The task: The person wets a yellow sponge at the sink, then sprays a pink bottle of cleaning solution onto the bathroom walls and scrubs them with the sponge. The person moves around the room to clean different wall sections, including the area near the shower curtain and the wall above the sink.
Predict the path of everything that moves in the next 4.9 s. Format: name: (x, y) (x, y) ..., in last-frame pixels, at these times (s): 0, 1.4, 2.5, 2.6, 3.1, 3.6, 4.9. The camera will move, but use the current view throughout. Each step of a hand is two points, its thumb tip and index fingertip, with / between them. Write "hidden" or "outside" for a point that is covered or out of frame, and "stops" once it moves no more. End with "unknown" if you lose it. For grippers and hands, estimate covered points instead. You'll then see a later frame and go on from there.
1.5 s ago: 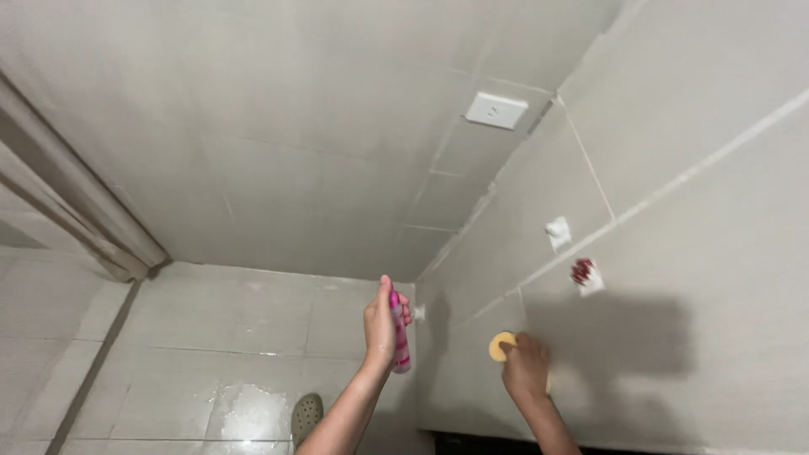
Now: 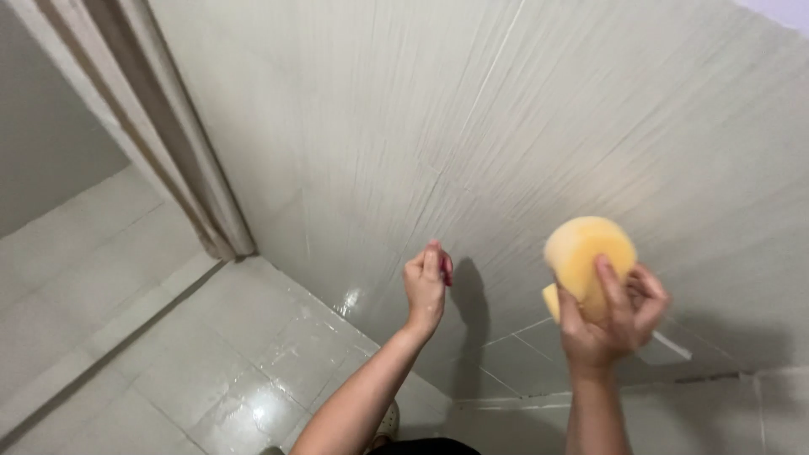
yellow sponge: (590, 272) (456, 192) (421, 254) (437, 237) (489, 200) (464, 163) (355, 185)
pink spray bottle: (445, 268) (418, 289) (398, 287) (404, 271) (405, 225) (385, 197) (306, 204)
left hand: (435, 240)/(450, 271) (405, 266)/(427, 288) (368, 266)/(409, 270) (386, 240)/(412, 256) (389, 193)/(409, 209) (370, 176)/(389, 200) (286, 186)/(316, 202)
right hand: (560, 276)/(606, 262) (459, 211)/(458, 208) (433, 271)/(415, 258) (455, 251)/(432, 237) (500, 207)/(484, 196) (466, 176)/(458, 161) (350, 200)/(344, 192)

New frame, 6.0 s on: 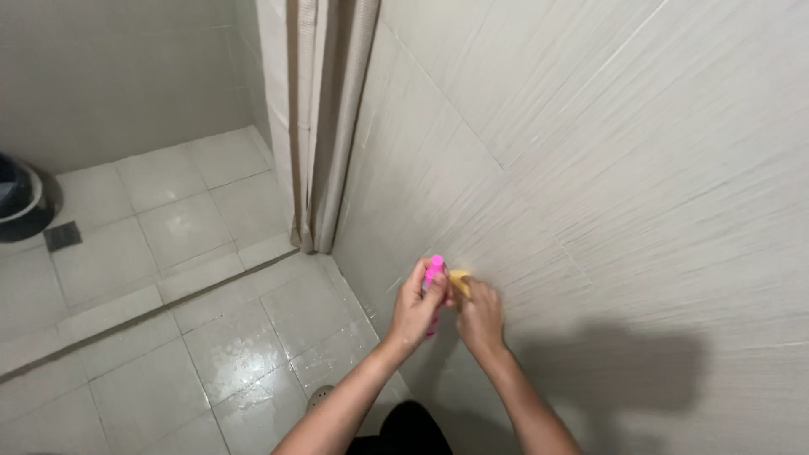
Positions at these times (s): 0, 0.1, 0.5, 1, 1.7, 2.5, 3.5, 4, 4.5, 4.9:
yellow sponge: (461, 284) (477, 285) (575, 300) (578, 276) (443, 235) (416, 198) (443, 239) (596, 297) (771, 279) (456, 238)
pink spray bottle: (434, 292) (438, 289) (469, 281) (466, 283) (407, 237) (374, 221) (388, 220) (477, 286) (489, 314) (467, 317)
left hand: (443, 270)/(448, 275) (425, 256)/(451, 275) (463, 233)/(478, 265) (462, 231)/(479, 264) (404, 194)/(423, 231) (372, 176)/(392, 207) (392, 192)/(402, 197) (486, 243)/(493, 281) (495, 267)/(508, 303) (483, 299)/(465, 286)
right hand: (464, 308)/(457, 290) (481, 309)/(471, 282) (576, 313)/(574, 299) (572, 290)/(574, 277) (419, 249)/(419, 235) (404, 207)/(399, 200) (445, 252)/(434, 237) (593, 307)/(598, 298) (753, 292)/(778, 283) (454, 255)/(450, 240)

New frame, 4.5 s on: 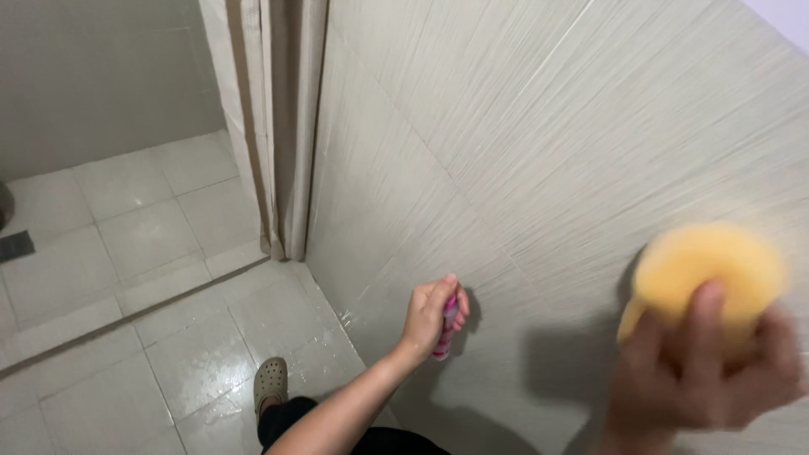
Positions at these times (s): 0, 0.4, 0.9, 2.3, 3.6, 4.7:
yellow sponge: (703, 288) (422, 245) (528, 172) outside (555, 254) (521, 448)
pink spray bottle: (446, 324) (426, 327) (394, 335) outside (416, 450) outside
left hand: (453, 275)/(466, 312) (443, 308)/(425, 295) (409, 331)/(401, 310) (485, 401)/outside (416, 397)/(435, 444) (490, 448)/(516, 454)
right hand: (688, 300)/(708, 293) (420, 262)/(416, 247) (534, 197)/(516, 166) outside (549, 279)/(560, 258) outside/(557, 421)

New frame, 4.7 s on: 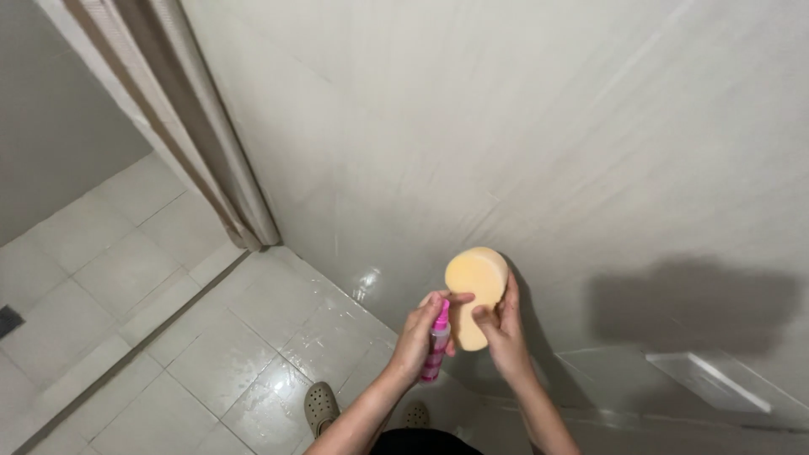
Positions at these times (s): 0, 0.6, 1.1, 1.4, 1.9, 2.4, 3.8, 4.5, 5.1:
yellow sponge: (477, 296) (613, 226) (489, 291) (712, 208) (478, 297) (667, 266) (391, 243) (379, 224) (305, 62)
pink spray bottle: (437, 340) (446, 347) (430, 343) (421, 339) (420, 341) (438, 342) (365, 317) (338, 218) (288, 238)
left hand: (437, 296)/(468, 298) (446, 300)/(474, 312) (425, 299)/(454, 310) (443, 318)/(427, 305) (432, 322)/(426, 315) (446, 318)/(448, 309) (343, 283)/(380, 307) (333, 173)/(350, 205) (279, 196)/(302, 225)
right hand: (478, 308)/(505, 267) (603, 245)/(605, 223) (485, 315)/(471, 295) (708, 244)/(718, 213) (478, 325)/(472, 319) (658, 277)/(672, 260) (401, 264)/(382, 248) (387, 240)/(374, 224) (307, 92)/(290, 79)

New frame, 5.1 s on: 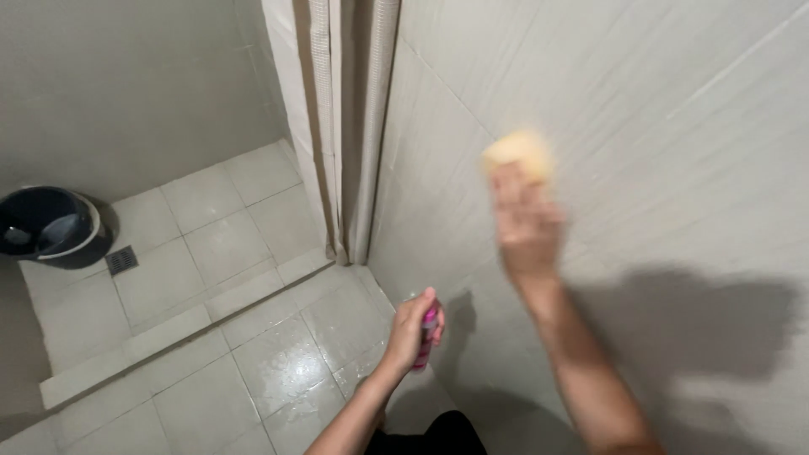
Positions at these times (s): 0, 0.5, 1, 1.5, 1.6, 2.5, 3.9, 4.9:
yellow sponge: (521, 164) (489, 251) (462, 275) (462, 313) (458, 324) (604, 183) (423, 159) (702, 163)
pink spray bottle: (427, 336) (367, 334) (371, 330) (383, 325) (393, 327) (412, 324) (314, 340) (384, 312)
left hand: (432, 287)/(444, 324) (359, 289)/(384, 318) (367, 286)/(391, 316) (418, 301)/(404, 283) (431, 309)/(414, 275) (439, 295)/(436, 277) (331, 309)/(323, 302) (397, 300)/(384, 279)
right hand: (507, 194)/(497, 178) (484, 256)/(481, 259) (462, 295)/(454, 274) (475, 306)/(465, 282) (472, 311)/(461, 292) (602, 216)/(608, 179) (428, 175)/(421, 158) (711, 210)/(733, 153)

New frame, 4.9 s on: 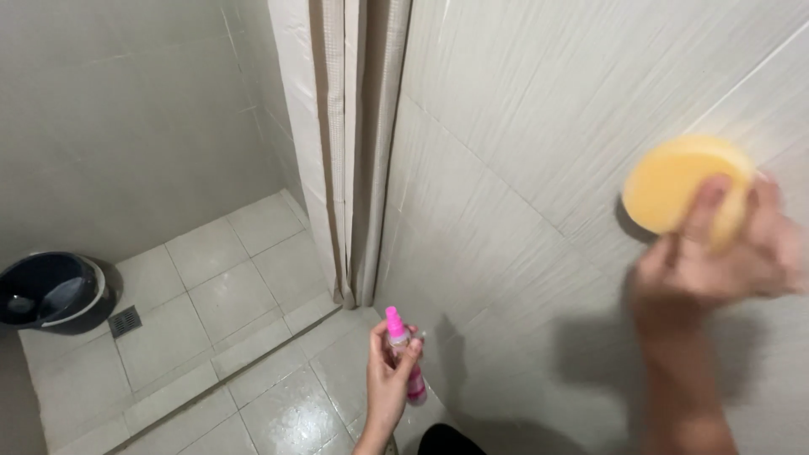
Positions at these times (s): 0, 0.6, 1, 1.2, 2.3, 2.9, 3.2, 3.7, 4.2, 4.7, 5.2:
yellow sponge: (690, 192) (469, 325) (625, 332) (748, 417) outside (625, 448) outside (629, 382) (609, 419) (530, 419) (522, 274)
pink spray bottle: (406, 355) (395, 399) (454, 420) outside outside outside outside outside outside outside outside
left hand: (418, 342)/(402, 322) (374, 384)/(407, 388) (447, 378)/(467, 412) (511, 409)/(529, 454) outside outside outside outside outside outside outside
right hand: (706, 232)/(716, 182) (480, 345)/(464, 320) (647, 347)/(620, 332) (775, 447)/(748, 430) outside outside outside (640, 414)/(636, 392) (631, 443)/(612, 418) (536, 440)/(525, 419) (525, 290)/(510, 271)

